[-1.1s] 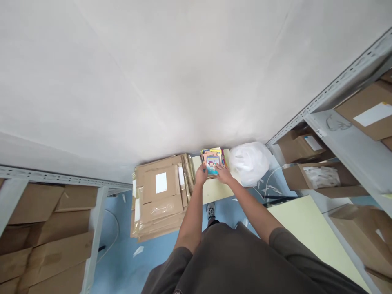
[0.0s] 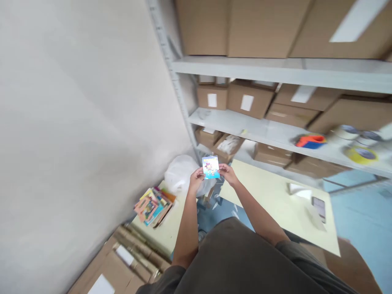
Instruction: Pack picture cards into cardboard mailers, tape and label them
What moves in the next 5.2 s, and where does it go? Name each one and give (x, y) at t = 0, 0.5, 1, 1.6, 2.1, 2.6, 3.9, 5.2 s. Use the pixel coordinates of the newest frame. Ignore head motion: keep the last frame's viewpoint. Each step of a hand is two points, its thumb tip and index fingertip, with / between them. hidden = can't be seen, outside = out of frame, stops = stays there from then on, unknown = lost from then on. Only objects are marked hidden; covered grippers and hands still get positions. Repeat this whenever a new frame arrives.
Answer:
blue picture card pack: (211, 167) (275, 167) (272, 159) (283, 160) (283, 165) (268, 169) (237, 166) (237, 165)
left hand: (207, 174)/(205, 168) (266, 170)/(264, 164) (269, 162)/(269, 158) (282, 168)/(280, 161) (278, 165)/(275, 161) (262, 169)/(260, 165) (235, 173)/(236, 168) (287, 164)/(288, 155)
right hand: (217, 171)/(217, 167) (283, 173)/(282, 170) (274, 167)/(273, 161) (284, 167)/(280, 160) (287, 167)/(284, 165) (274, 173)/(273, 170) (238, 170)/(237, 169) (307, 169)/(309, 161)

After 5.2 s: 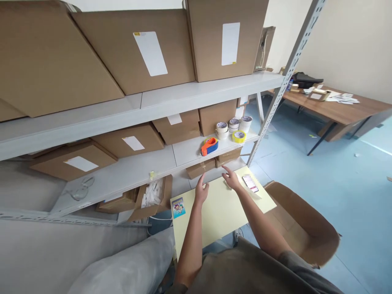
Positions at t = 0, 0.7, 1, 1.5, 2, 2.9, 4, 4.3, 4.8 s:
orange and blue tape dispenser: (209, 146) (212, 148) (213, 149) (226, 187) (242, 200) (248, 203) stops
left hand: (209, 182)/(206, 173) (194, 179)/(189, 172) (187, 181)/(184, 173) (189, 196)/(187, 189) (207, 206)/(204, 200) (179, 245)/(173, 238) outside outside outside

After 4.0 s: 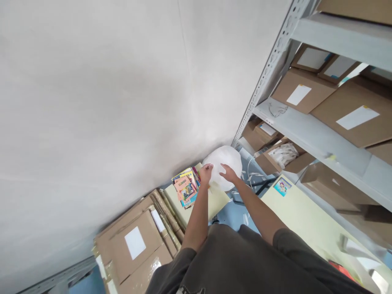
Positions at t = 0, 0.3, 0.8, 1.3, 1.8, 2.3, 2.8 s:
white foam wrapping sheet: (216, 170) (210, 169) (227, 162) (277, 173) (327, 219) (300, 216) (283, 213)
left hand: (212, 164)/(213, 166) (201, 164)/(202, 161) (203, 160)/(202, 157) (254, 172)/(250, 172) (300, 205)/(294, 203) (281, 197)/(278, 195) unknown
right hand: (220, 173)/(219, 165) (217, 164)/(214, 163) (250, 157)/(249, 159) (297, 181)/(295, 180) (362, 246)/(358, 244) (329, 242)/(331, 249) (304, 234)/(309, 241)

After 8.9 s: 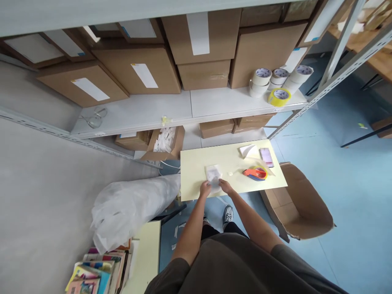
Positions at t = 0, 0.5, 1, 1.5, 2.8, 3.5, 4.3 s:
blue picture card pack: (213, 176) (189, 166) (183, 162) hidden hidden hidden hidden
white foam wrapping sheet: (213, 176) (189, 165) (186, 160) stops
brown cardboard mailer with white label: hidden hidden hidden outside outside outside (191, 192)
left hand: (211, 184)/(212, 181) (189, 170)/(189, 167) (178, 170)/(179, 166) (163, 220)/(161, 212) outside outside (178, 205)/(174, 195)
right hand: (216, 182)/(214, 180) (191, 168)/(191, 166) (196, 164)/(198, 160) (184, 201)/(180, 189) outside outside (219, 182)/(217, 175)

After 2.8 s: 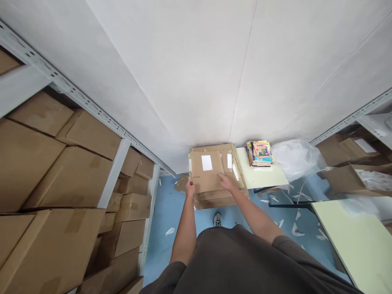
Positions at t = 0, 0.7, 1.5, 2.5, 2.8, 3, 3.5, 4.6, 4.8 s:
brown cardboard mailer with white label: (207, 170) (262, 156) outside outside outside outside outside outside outside
left hand: (197, 181)/(196, 180) (230, 167)/(225, 160) (368, 206)/(362, 198) unknown
right hand: (217, 181)/(215, 174) (268, 171)/(267, 165) outside (354, 233)/(370, 231) (374, 244)/outside outside outside outside (391, 254)/outside

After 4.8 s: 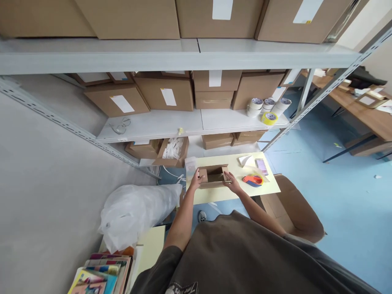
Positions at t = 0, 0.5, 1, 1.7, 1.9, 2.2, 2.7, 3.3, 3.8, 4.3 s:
orange and blue tape dispenser: (252, 180) (252, 180) (252, 180) (250, 178) (250, 178) (249, 179) (251, 167) (228, 174) stops
brown cardboard mailer with white label: (214, 176) (214, 177) (216, 176) (214, 177) (215, 177) (215, 177) (217, 178) (220, 180) stops
left hand: (205, 175)/(201, 168) (201, 174)/(204, 172) (205, 173)/(202, 168) (205, 173)/(198, 167) (206, 174)/(197, 169) (205, 174)/(197, 170) (209, 174)/(201, 170) (211, 174)/(204, 170) (213, 175)/(201, 169) (210, 176)/(209, 176)
right hand: (224, 183)/(224, 172) (224, 179)/(228, 174) (224, 178)/(226, 170) (255, 177)/(256, 171) (252, 181)/(253, 178) (249, 181)/(251, 180) (256, 172)/(255, 166) (230, 175)/(233, 175) stops

